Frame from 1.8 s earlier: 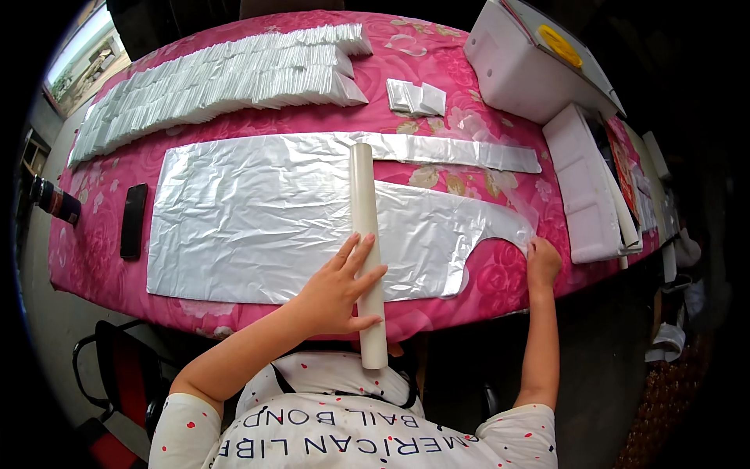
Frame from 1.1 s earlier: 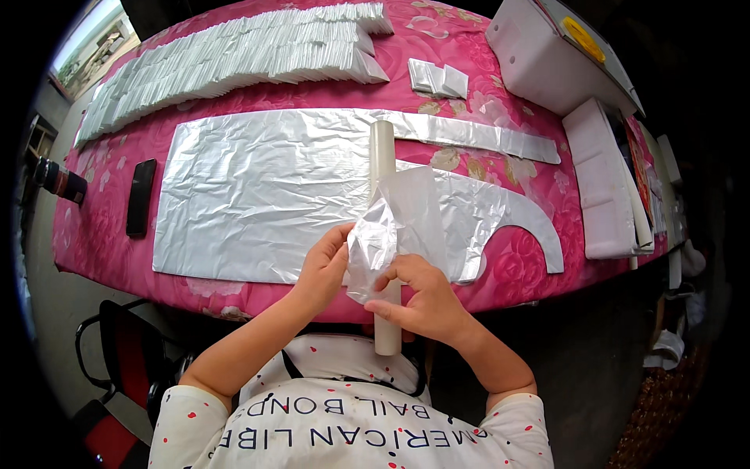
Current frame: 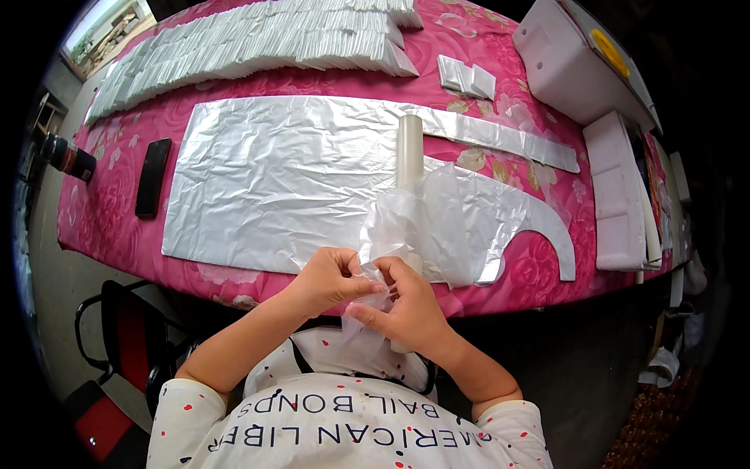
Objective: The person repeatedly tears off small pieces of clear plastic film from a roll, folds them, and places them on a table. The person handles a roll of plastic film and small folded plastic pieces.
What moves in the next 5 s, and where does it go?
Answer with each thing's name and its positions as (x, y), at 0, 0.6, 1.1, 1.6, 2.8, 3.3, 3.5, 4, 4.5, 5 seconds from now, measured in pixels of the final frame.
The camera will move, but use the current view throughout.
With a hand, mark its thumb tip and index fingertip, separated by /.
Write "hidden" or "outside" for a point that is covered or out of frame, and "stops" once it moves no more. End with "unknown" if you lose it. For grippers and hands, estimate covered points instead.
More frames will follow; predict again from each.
thin translucent plastic sheet: (357, 205) (359, 205) (331, 198) (311, 194) (310, 184) (305, 182) (308, 181) (301, 169) (281, 177) (288, 180)
left hand: (375, 285)/(366, 282) (352, 250)/(343, 259) (298, 233)/(292, 241) (230, 206)/(227, 184) (384, 238)/(385, 198) (384, 239)/(385, 201) (383, 241)/(385, 201) (385, 239)/(386, 199) (386, 239)/(389, 197) (377, 118)/(393, 131)
right hand: (353, 304)/(375, 267) (521, 235)/(521, 226) (417, 316)/(434, 310) outside/(370, 457) (392, 282)/(420, 276) (434, 113)/(425, 111) (517, 112)/(511, 104) (298, 100)/(284, 103) (256, 237)/(247, 189) (420, 251)/(414, 216)

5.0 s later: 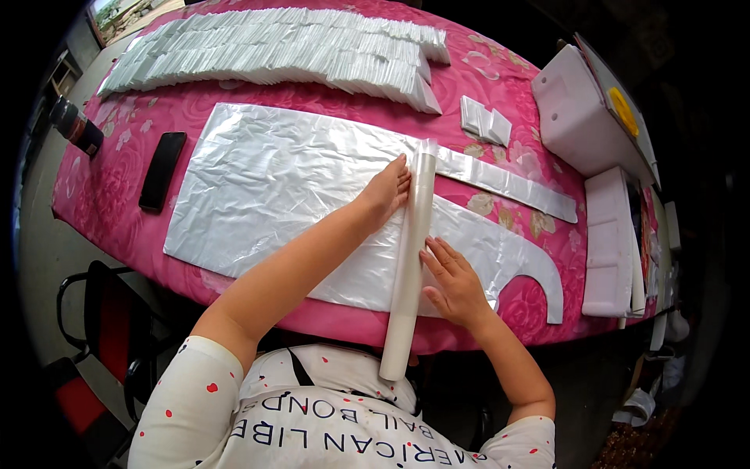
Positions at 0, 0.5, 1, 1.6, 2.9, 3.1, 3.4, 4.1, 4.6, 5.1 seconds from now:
cream plastic tube roller: (411, 258) (304, 232) (215, 215) (224, 218) (314, 293) (311, 300) (312, 314) (365, 258) (358, 259) (425, 203)
thin translucent plastic sheet: (302, 199) (265, 205) (229, 191) (250, 178) (338, 266) (338, 270) (445, 232) (370, 235) (368, 244) (366, 248)
left hand: (398, 152)/(409, 165) (226, 181)/(245, 182) (194, 297)/(183, 270) (194, 324)/(243, 299) (285, 343)/(301, 344) (284, 346)/(298, 345) (256, 367)/(265, 354) (351, 332)/(370, 294) (357, 352)/(370, 302) (328, 342)/(367, 315)
right hand: (423, 286)/(422, 252) (237, 321)/(216, 286) (199, 221)/(194, 190) (211, 171)/(228, 153) (386, 206)/(384, 211) (397, 204)/(397, 211) (505, 188)/(502, 193) (405, 177)/(406, 178) (380, 279)/(381, 247) (449, 250)/(458, 219)

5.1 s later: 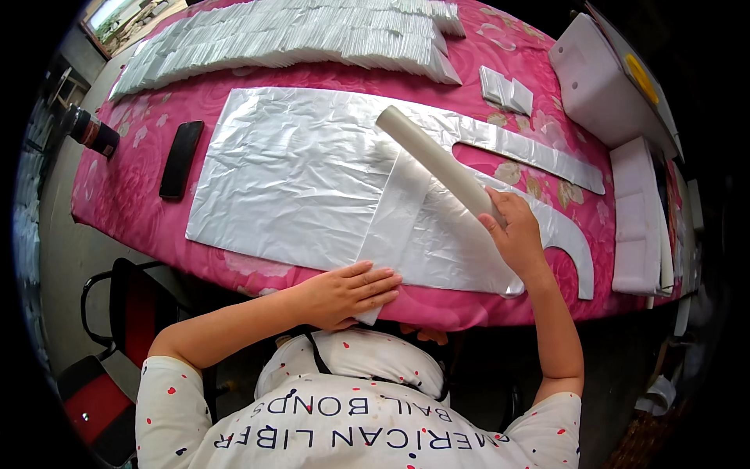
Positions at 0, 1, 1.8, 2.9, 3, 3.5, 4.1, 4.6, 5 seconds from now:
cream plastic tube roller: (451, 174) (392, 164) (387, 185) stops
thin translucent plastic sheet: (394, 223) (393, 231) (394, 233) (396, 240) (397, 241) (397, 235) (395, 218) stops
left hand: (357, 322)/(396, 292) (362, 317)/(391, 296) (366, 289)/(388, 267) (372, 282)/(390, 262) (372, 282)/(389, 263) (372, 271)/(390, 260) (373, 247)/(378, 216) (403, 287)/(394, 232) (397, 275)/(392, 229)
right hand: (479, 221)/(486, 189) (417, 182)/(409, 150) (410, 277)/(398, 261) (413, 270)/(402, 256) (412, 270)/(400, 257) (410, 270)/(396, 256) (409, 236)/(408, 246) (407, 235)/(409, 243) (410, 249)/(417, 230)

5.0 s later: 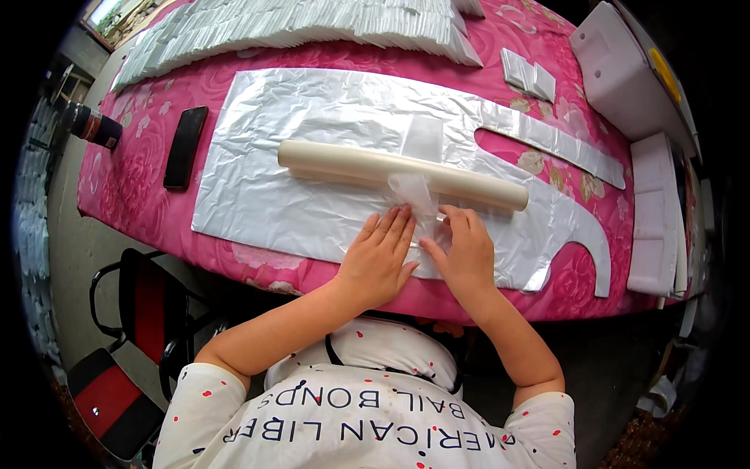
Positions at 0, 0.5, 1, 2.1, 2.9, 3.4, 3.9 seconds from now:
thin translucent plastic sheet: (417, 202) (417, 194) (418, 188) (411, 229) (412, 231) stops
left hand: (414, 266)/(410, 218) (408, 257)/(413, 218) (396, 240)/(410, 213) (380, 274)/(404, 256) (385, 274)/(399, 268) (393, 284)/(401, 277) (392, 286)/(405, 277)
right hand: (428, 240)/(437, 220) (445, 204)/(442, 178) (441, 227)/(416, 200) (427, 270)/(411, 256) (431, 272)/(421, 269) (433, 276)/(424, 274) (427, 279)/(421, 274)

